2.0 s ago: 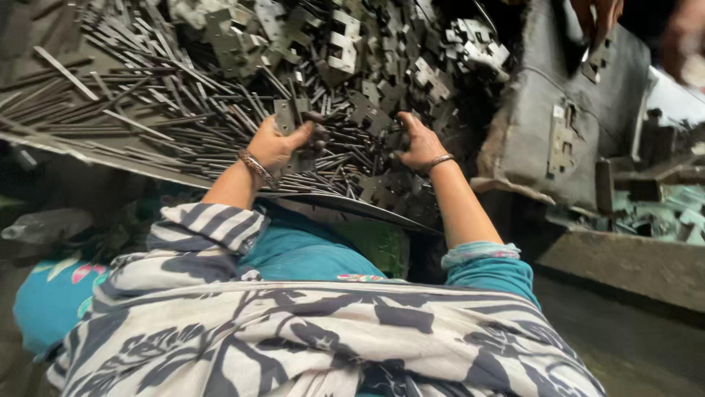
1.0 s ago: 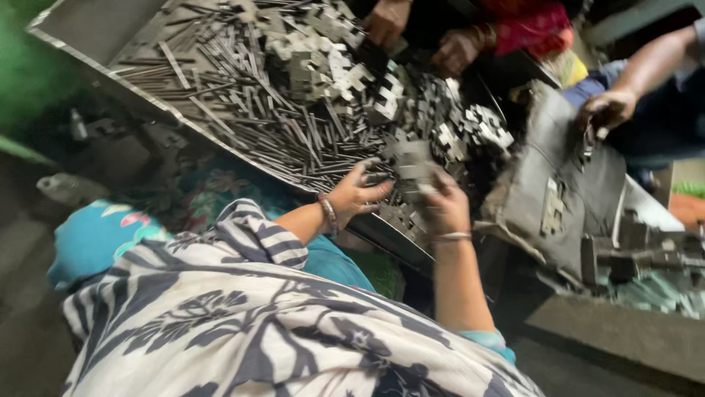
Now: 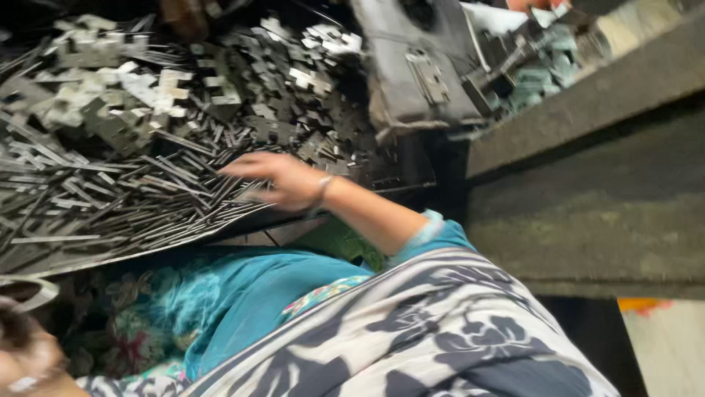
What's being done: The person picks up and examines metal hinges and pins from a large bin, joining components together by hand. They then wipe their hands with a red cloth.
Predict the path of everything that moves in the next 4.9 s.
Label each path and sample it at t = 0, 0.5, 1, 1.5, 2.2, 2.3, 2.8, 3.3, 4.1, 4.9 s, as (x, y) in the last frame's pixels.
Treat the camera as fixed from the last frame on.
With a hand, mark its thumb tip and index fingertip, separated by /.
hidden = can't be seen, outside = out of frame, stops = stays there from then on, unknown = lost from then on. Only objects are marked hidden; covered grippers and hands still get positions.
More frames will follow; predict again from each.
bent metal rod hook: (31, 291) (247, 75) (114, 50) (166, 53) (289, 151) (284, 140) (386, 85) (398, 100) (374, 155) (216, 191)
steel hinge leaf: hidden hidden hidden hidden hidden hidden (246, 142) (246, 142) (246, 142) (221, 144)
left hand: (48, 266)/(28, 268) (229, 218)/(210, 199) (134, 152)/(101, 134) (108, 141)/(76, 127) (111, 139)/(84, 127) (115, 143)/(89, 130) (113, 161)/(84, 148) (108, 158)/(75, 148) (107, 146)/(98, 136) (172, 150)/(135, 140)
right hand: (249, 200)/(224, 172) (255, 143)/(248, 131) (141, 77)/(130, 8) (211, 85)/(195, 32) (327, 171)/(311, 122) (322, 164)/(308, 113) (374, 110)/(385, 111) (391, 124)/(399, 129) (388, 187)/(396, 164) (119, 185)/(79, 157)

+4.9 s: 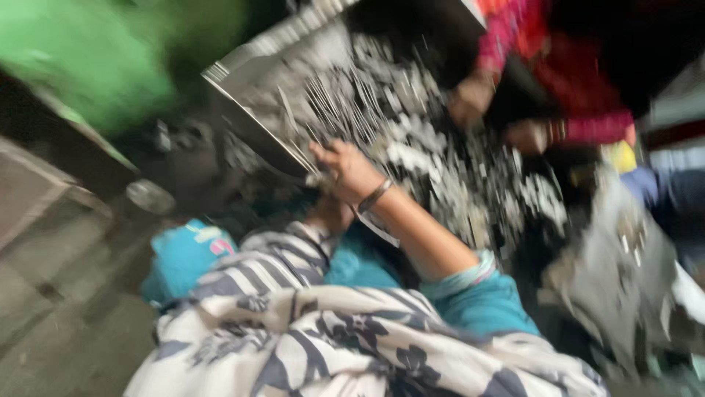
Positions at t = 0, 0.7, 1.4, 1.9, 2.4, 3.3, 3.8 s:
steel hinge leaf: (382, 183) (366, 174) (386, 174) (319, 134) (363, 166) (372, 195) (541, 219)
steel hinge leaf: hidden hidden (455, 245) (462, 251) (467, 248) (479, 204) (558, 227)
left hand: (365, 178)/(345, 155) (381, 200)/(354, 183) (382, 179)/(376, 175) (318, 92)/(327, 99) (376, 182)/(383, 172) (398, 177)/(410, 178) (388, 172)/(364, 145)
right hand: (318, 183)/(312, 151) (457, 244)/(465, 222) (450, 247)/(457, 242) (478, 235)/(474, 227) (471, 244)/(472, 227) (471, 217)/(491, 189) (554, 240)/(563, 228)

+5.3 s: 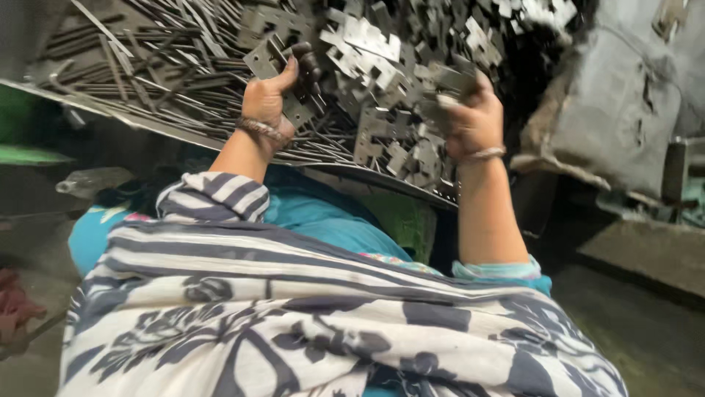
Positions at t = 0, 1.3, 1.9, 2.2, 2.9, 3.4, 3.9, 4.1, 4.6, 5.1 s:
steel hinge leaf: (278, 79) (619, 108) (619, 108) hidden hidden hidden hidden hidden hidden hidden
steel hinge leaf: (449, 90) (631, 110) (631, 110) hidden hidden hidden hidden hidden hidden hidden
steel hinge leaf: hidden (277, 64) (297, 97) (340, 111) (658, 86) (617, 106) (617, 106) (617, 106) (617, 106) hidden
steel hinge leaf: hidden (377, 133) (443, 97) (370, 101) (666, 82) (638, 104) (638, 104) (638, 104) (638, 104) hidden
steel hinge leaf: hidden hidden hidden hidden (370, 70) (307, 63) (320, 121) (320, 79) (390, 104) (501, 105)
steel hinge leaf: hidden hidden hidden hidden hidden (398, 140) (438, 131) (481, 126) (407, 119) (522, 112)
left hand: (295, 66)/(305, 70) (282, 47)/(279, 45) (296, 133)/(301, 121) (339, 97)/(356, 88) (396, 96)/(396, 88) (314, 43)/(315, 33) (329, 126)/(326, 114) (343, 100)/(340, 85) (392, 98)/(395, 99) (364, 105)/(367, 89)
right hand: (444, 102)/(460, 68) (393, 155)/(387, 122) (461, 118)/(458, 105) (389, 121)/(386, 82) (639, 119)/(670, 82) (417, 136)/(398, 106) (456, 147)/(451, 131) (497, 107)/(502, 91) (409, 142)/(417, 90) (655, 108)/(696, 58)

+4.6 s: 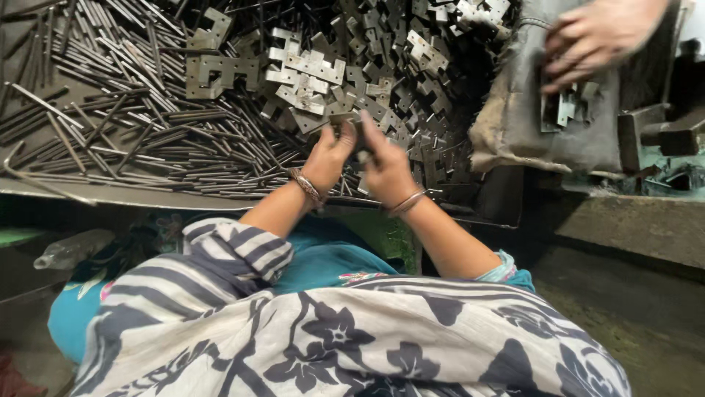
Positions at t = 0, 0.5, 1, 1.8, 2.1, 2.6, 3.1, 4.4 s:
steel hinge leaf: (344, 125) (448, 111) (569, 95) hidden hidden hidden hidden hidden
steel hinge leaf: (358, 138) (466, 116) (578, 94) hidden hidden hidden hidden hidden
steel hinge leaf: hidden (340, 104) (261, 98) (246, 122) (331, 120) (436, 106) (565, 89) hidden
steel hinge leaf: hidden hidden (393, 155) (427, 112) (344, 141) (457, 117) (576, 91) hidden
steel hinge leaf: hidden hidden hidden hidden hidden (331, 101) (268, 75) (321, 146)
steel hinge leaf: hidden hidden hidden hidden hidden hidden (374, 115) (330, 155)
left hand: (343, 119)/(348, 118) (321, 128)/(322, 112) (278, 101)/(267, 96) (245, 89)/(261, 89) (328, 105)/(350, 104) (316, 123)/(322, 107) (256, 75)/(241, 58) (307, 123)/(340, 127)
right hand: (366, 159)/(362, 110) (593, 93)/(619, 43) (397, 185)/(383, 151) (426, 109)/(433, 86) (350, 161)/(336, 115) (558, 91)/(576, 46) (375, 119)/(370, 108) (334, 166)/(328, 111)

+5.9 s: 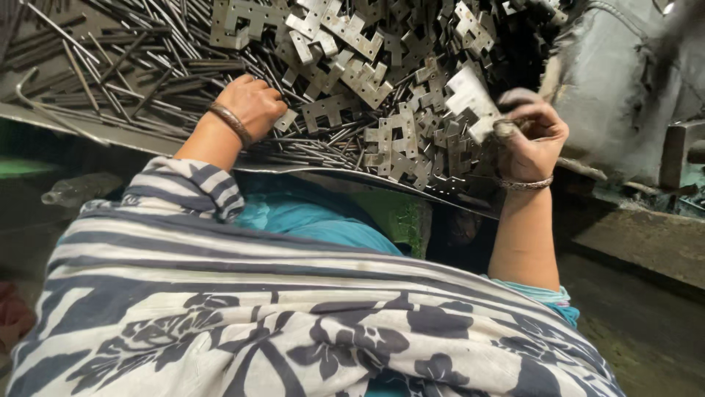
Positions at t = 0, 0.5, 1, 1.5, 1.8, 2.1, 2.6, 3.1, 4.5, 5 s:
steel hinge leaf: (282, 118) (283, 72) (550, 87) (628, 89) (628, 89) (628, 89) hidden hidden hidden hidden
steel hinge leaf: (471, 101) (440, 69) (557, 90) (645, 92) (645, 92) (645, 92) hidden hidden hidden hidden
steel hinge leaf: hidden hidden hidden (369, 76) (292, 43) (342, 89) (343, 95) (345, 100) (612, 93) (612, 93)
steel hinge leaf: hidden hidden hidden hidden hidden (408, 115) (481, 119) (416, 86) (623, 99) (623, 99)
steel hinge leaf: hidden hidden hidden hidden hidden hidden hidden hidden (415, 137) (501, 122)
left hand: (273, 113)/(275, 113) (258, 42)/(278, 41) (412, 122)/(408, 82) (367, 76)/(372, 72) outside/(310, 11) (336, 56)/(357, 41) (363, 136)/(362, 105) (326, 74)/(334, 71) (363, 134)/(360, 126) (360, 135)/(366, 127)
right hand: (500, 125)/(507, 113) (422, 101)/(451, 59) (558, 103)/(555, 79) (467, 133)/(450, 101) (407, 156)/(377, 145) (413, 152)/(402, 134) (491, 123)/(484, 88) (423, 109)/(429, 77) (422, 160)/(413, 135) (501, 119)/(512, 108)

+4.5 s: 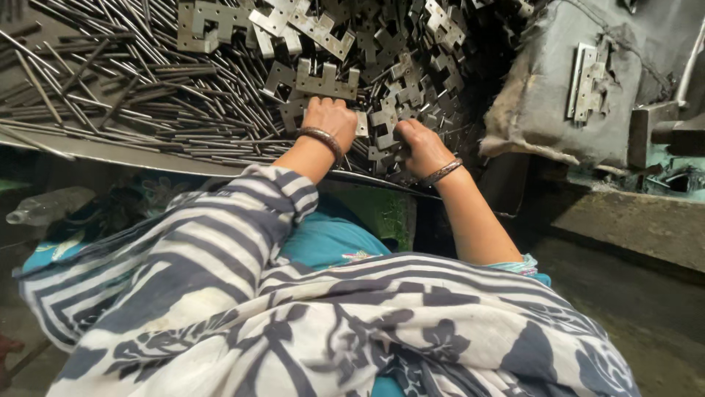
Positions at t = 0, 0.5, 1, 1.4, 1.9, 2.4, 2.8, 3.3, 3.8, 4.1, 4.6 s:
steel hinge leaf: (352, 122) (355, 125) (355, 100) (652, 70) (613, 82) (613, 82) (613, 82) hidden hidden hidden hidden
steel hinge leaf: (399, 132) (481, 114) (365, 110) (652, 75) (619, 88) (619, 88) (619, 88) hidden hidden hidden hidden
steel hinge leaf: (327, 81) (327, 81) (327, 81) (355, 69) (338, 2) (359, 107) (339, 83) (367, 113) (681, 60) (635, 89) hidden
steel hinge leaf: hidden hidden hidden hidden hidden (439, 133) (466, 89) (376, 125) (688, 61) (644, 92) hidden
steel hinge leaf: hidden hidden hidden hidden (326, 93) (326, 93) (326, 93) (326, 93) (318, 96) (358, 101) (308, 22)
left hand: (347, 132)/(343, 124) (344, 133)/(349, 125) (343, 71)/(372, 94) (358, 93)/(364, 72) (333, 20)/(339, 16) (359, 110)/(357, 110) (341, 96)/(339, 82) (357, 80)/(380, 87) (329, 101)/(328, 82) (327, 98)/(324, 97) (328, 56)/(317, 16)
right hand: (407, 155)/(397, 131) (481, 111)/(491, 99) (367, 125)/(377, 68) (627, 88)/(667, 58) (431, 150)/(419, 114) (454, 139)/(453, 129) (472, 119)/(484, 97) (380, 147)/(383, 108) (655, 87)/(696, 56) (550, 93)/(560, 67) (431, 149)/(441, 120)

